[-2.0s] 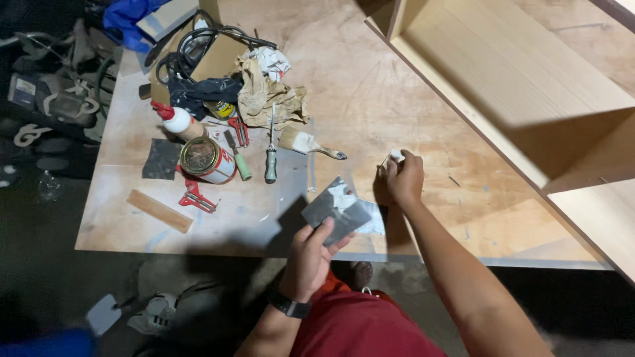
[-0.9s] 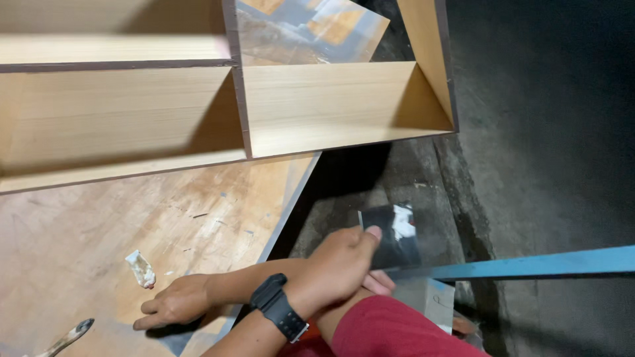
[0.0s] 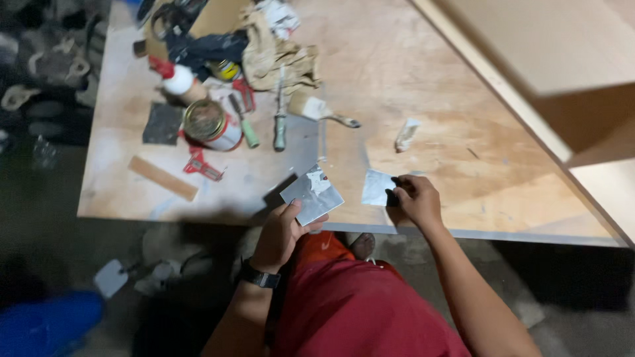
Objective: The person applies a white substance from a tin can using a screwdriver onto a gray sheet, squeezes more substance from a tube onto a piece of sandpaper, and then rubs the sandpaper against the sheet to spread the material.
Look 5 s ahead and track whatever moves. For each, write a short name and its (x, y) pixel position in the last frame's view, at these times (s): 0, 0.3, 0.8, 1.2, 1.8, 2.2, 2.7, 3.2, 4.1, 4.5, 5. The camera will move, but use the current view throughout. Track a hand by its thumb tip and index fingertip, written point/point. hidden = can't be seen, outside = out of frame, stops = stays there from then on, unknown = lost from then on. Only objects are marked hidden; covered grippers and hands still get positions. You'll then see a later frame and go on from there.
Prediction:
gray metal sheet with putty: (313, 195) (298, 198) (292, 175) (306, 175) (303, 191) (306, 193) (302, 199) (304, 199) (301, 178) (310, 184) (288, 172)
dark rectangular scraper sheet: (381, 188) (370, 187) (412, 196) (419, 212) (357, 184) (337, 172) (309, 181) (309, 187) (311, 199) (325, 190) (375, 195)
left hand: (300, 202)/(315, 210) (286, 202)/(301, 207) (286, 185)/(292, 184) (296, 177)/(303, 176) (300, 188)/(304, 191) (297, 176)/(299, 188) (303, 174)/(304, 186) (304, 175)/(307, 186) (298, 175)/(307, 166) (305, 174)/(311, 170) (278, 162)/(283, 163)
right hand: (394, 193)/(399, 180) (381, 206)/(384, 181) (413, 205)/(423, 202) (426, 215)/(432, 214) (371, 190)/(373, 185) (349, 178)/(349, 171) (319, 189)/(318, 178) (318, 196)/(317, 189) (311, 233)/(303, 211) (329, 217)/(318, 200) (390, 207)/(395, 188)

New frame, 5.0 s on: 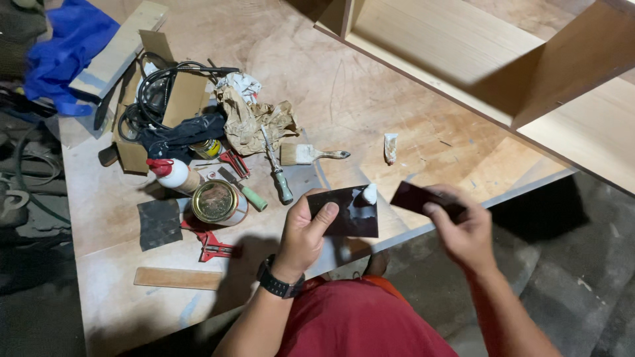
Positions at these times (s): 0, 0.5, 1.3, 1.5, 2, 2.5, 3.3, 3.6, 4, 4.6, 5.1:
gray metal sheet with putty: (344, 211) (355, 215) (353, 217) (351, 215) (346, 194) (363, 208) (360, 222) (367, 227) (366, 224) (363, 226) (367, 229)
dark rectangular scraper sheet: (427, 202) (418, 206) (398, 196) (394, 203) (414, 192) (401, 208) (434, 210) (425, 215) (420, 224) (413, 231) (411, 233)
left hand: (332, 206)/(336, 205) (350, 215)/(358, 209) (350, 203)/(355, 203) (346, 202)/(351, 198) (337, 191)/(336, 188) (358, 203)/(360, 194) (356, 213)/(361, 205) (367, 215)/(372, 216) (357, 217)/(362, 218) (362, 215)/(363, 213) (367, 221)/(369, 218)
right hand: (433, 209)/(431, 192) (445, 211)/(426, 212) (400, 201)/(401, 196) (394, 210)/(396, 202) (414, 202)/(407, 189) (407, 233)/(385, 223) (440, 211)/(437, 198) (430, 215)/(426, 205) (420, 227)/(406, 219) (431, 254)/(395, 248) (426, 250)/(393, 249)

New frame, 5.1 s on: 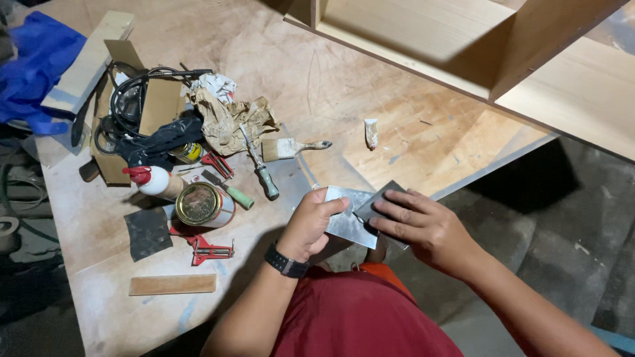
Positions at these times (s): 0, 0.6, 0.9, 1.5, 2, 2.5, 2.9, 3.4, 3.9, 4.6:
gray metal sheet with putty: (350, 215) (352, 214) (371, 215) (462, 204) (492, 203) (489, 201) (477, 195) (465, 194) (456, 195) (466, 194)
dark rectangular scraper sheet: (387, 211) (393, 211) (418, 210) (546, 200) (594, 205) (580, 199) (570, 197) (551, 186) stops
left hand: (349, 207)/(351, 204) (355, 205)/(356, 203) (371, 208)/(373, 206) (463, 198)/(463, 193) (497, 197)/(496, 194) (491, 195)/(493, 192) (475, 188)/(476, 184) (461, 188)/(462, 186) (452, 188)/(450, 184) (464, 185)/(464, 182)
right hand: (402, 226)/(371, 229) (409, 222)/(377, 226) (438, 221)/(401, 226) (581, 218)/(527, 216) (628, 226)/(568, 223) (609, 215)/(561, 213) (594, 217)/(547, 212) (571, 199)/(535, 200) (581, 207)/(533, 208) (572, 204)/(533, 204)

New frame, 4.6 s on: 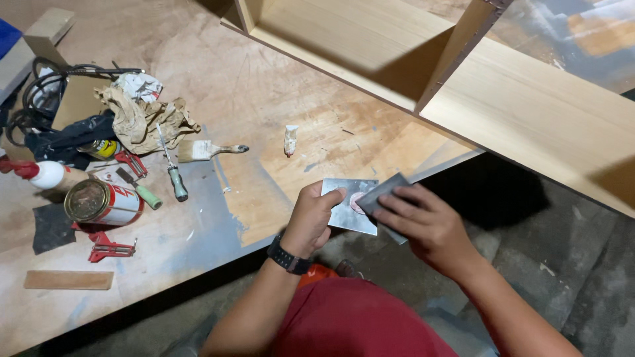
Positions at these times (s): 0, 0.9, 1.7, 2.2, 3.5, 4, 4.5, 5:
gray metal sheet with putty: (349, 205) (363, 198) (356, 205) (348, 184) (374, 212) (381, 216) (375, 206) (374, 199)
dark rectangular scraper sheet: (390, 206) (420, 196) (387, 196) (410, 196) (461, 202) (442, 204) (413, 232) (413, 216)
left hand: (346, 196)/(350, 193) (358, 194)/(368, 190) (338, 187)/(351, 201) (329, 173)/(336, 177) (369, 198)/(380, 194) (381, 195)/(387, 207) (371, 188)/(378, 197) (360, 189)/(371, 188)
right hand: (404, 222)/(374, 219) (425, 198)/(419, 191) (388, 198)/(386, 197) (436, 232)/(420, 206) (470, 201)/(477, 192) (449, 204)/(450, 190) (412, 229)/(410, 222) (428, 254)/(403, 239)

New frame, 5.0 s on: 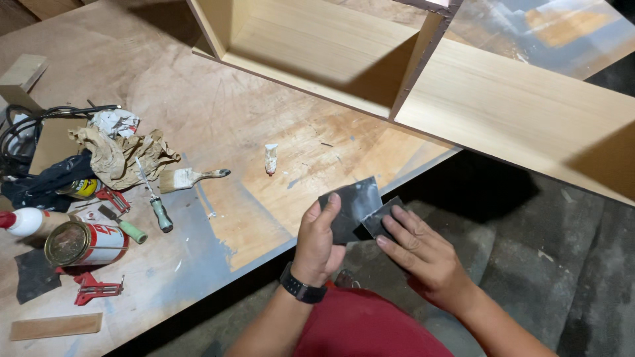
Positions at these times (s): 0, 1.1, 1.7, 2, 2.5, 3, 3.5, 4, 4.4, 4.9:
gray metal sheet with putty: (351, 209) (358, 225) (356, 222) (350, 206) (356, 210) (346, 218) (352, 227) stops
dark rectangular scraper sheet: (388, 223) (424, 203) (403, 218) (394, 234) (392, 214) (427, 210) (406, 221) (381, 229) (390, 228) (393, 229)
left hand: (337, 200)/(348, 198) (354, 202)/(364, 210) (354, 197)/(364, 207) (333, 197)/(340, 202) (345, 200)/(356, 199) (335, 201)/(344, 202) (348, 207)/(356, 217) (338, 216)/(345, 216) (345, 214)/(349, 210) (347, 214)/(349, 217)
right hand: (407, 259)/(380, 246) (431, 204)/(425, 192) (404, 215)/(399, 207) (394, 230)/(387, 224) (404, 244)/(383, 227) (434, 212)/(436, 196) (411, 221)/(408, 209) (403, 241)/(382, 238) (407, 247)/(377, 242) (415, 246)/(382, 244)

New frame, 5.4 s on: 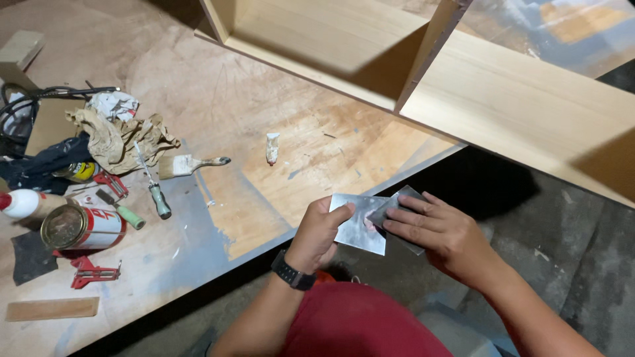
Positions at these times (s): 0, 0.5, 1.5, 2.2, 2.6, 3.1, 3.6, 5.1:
gray metal sheet with putty: (357, 222) (354, 219) (353, 216) (355, 214) (357, 219) (354, 215) (353, 215) (349, 208)
dark rectangular scraper sheet: (401, 218) (407, 217) (404, 216) (400, 215) (402, 214) (392, 217) (395, 214) (386, 227)
left hand: (355, 211)/(357, 210) (350, 210)/(354, 208) (349, 209)/(350, 208) (349, 200)/(354, 202) (354, 204)/(358, 208) (352, 201)/(356, 204) (345, 203)/(351, 205) (333, 194)/(347, 209)
right hand: (421, 233)/(386, 231) (433, 239)/(391, 233) (424, 233)/(388, 233) (424, 233)/(385, 232) (426, 233)/(389, 231) (414, 239)/(377, 235) (410, 235)/(380, 227) (381, 230)/(373, 226)

